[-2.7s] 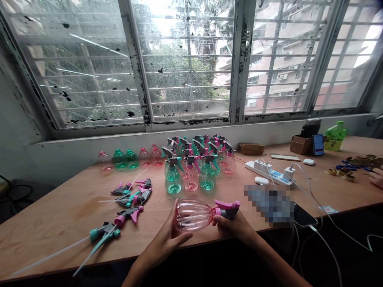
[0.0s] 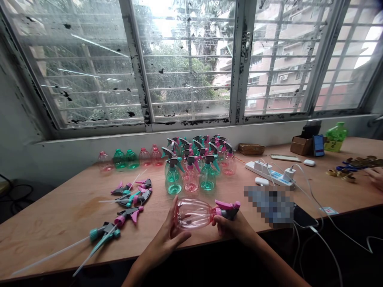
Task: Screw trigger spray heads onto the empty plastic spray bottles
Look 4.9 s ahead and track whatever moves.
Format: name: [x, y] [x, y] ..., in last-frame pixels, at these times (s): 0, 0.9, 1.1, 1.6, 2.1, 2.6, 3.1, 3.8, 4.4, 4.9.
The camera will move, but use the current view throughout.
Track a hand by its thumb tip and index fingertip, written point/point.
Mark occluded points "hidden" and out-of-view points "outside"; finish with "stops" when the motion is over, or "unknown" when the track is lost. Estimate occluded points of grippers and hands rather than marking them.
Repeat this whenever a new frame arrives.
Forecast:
right hand: [214, 217]/[211, 214] [214, 217]/[216, 224] [215, 217]/[213, 218] [214, 215]/[216, 223] stops

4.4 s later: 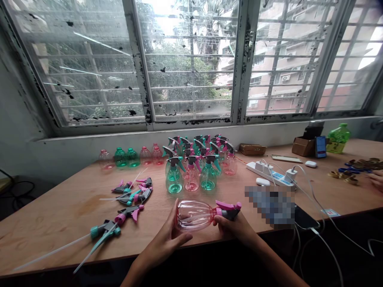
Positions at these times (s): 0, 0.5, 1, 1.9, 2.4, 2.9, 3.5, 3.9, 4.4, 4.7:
pink spray bottle with pink and grey trigger head: [201, 215] [201, 215] [202, 214] [203, 208] stops
left hand: [189, 232]/[177, 199] [190, 233]/[177, 199] [190, 232]/[178, 196] [195, 223]/[181, 188] [197, 227]/[182, 187] [193, 226]/[180, 191] [194, 226]/[180, 190] [194, 227]/[180, 191] [193, 226]/[181, 192] [191, 222]/[180, 192]
right hand: [215, 216]/[215, 224] [215, 216]/[215, 224] [215, 215]/[216, 223] [217, 210]/[216, 215] [217, 210]/[218, 214] [217, 212]/[218, 211] [219, 209]/[217, 212] [219, 209]/[217, 209] stops

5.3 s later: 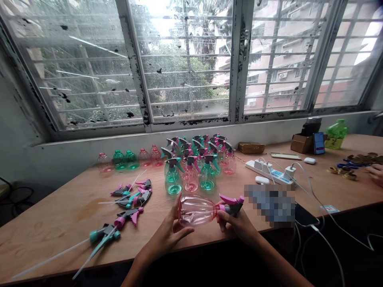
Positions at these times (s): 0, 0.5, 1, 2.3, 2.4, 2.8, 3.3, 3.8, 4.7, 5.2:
left hand: [192, 228]/[179, 193] [191, 226]/[179, 193] [192, 227]/[178, 192] [193, 230]/[181, 193] [192, 227]/[178, 193] [191, 229]/[179, 194] [192, 229]/[180, 193] [188, 226]/[185, 199] [188, 223]/[183, 194] [189, 225]/[181, 193]
right hand: [218, 210]/[217, 216] [216, 212]/[215, 216] [216, 213]/[214, 214] [216, 214]/[215, 214] [216, 213]/[215, 212] [216, 213]/[215, 215] [216, 213]/[215, 215] [218, 210]/[217, 208] stops

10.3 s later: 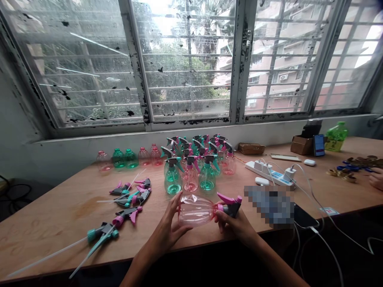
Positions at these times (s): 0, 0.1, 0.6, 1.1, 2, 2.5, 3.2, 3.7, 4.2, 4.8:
right hand: [216, 211]/[217, 220] [216, 211]/[217, 221] [217, 210]/[215, 208] [216, 211]/[215, 210] [218, 210]/[216, 207] [217, 210]/[215, 208] [216, 211]/[215, 212] [216, 211]/[215, 213] stops

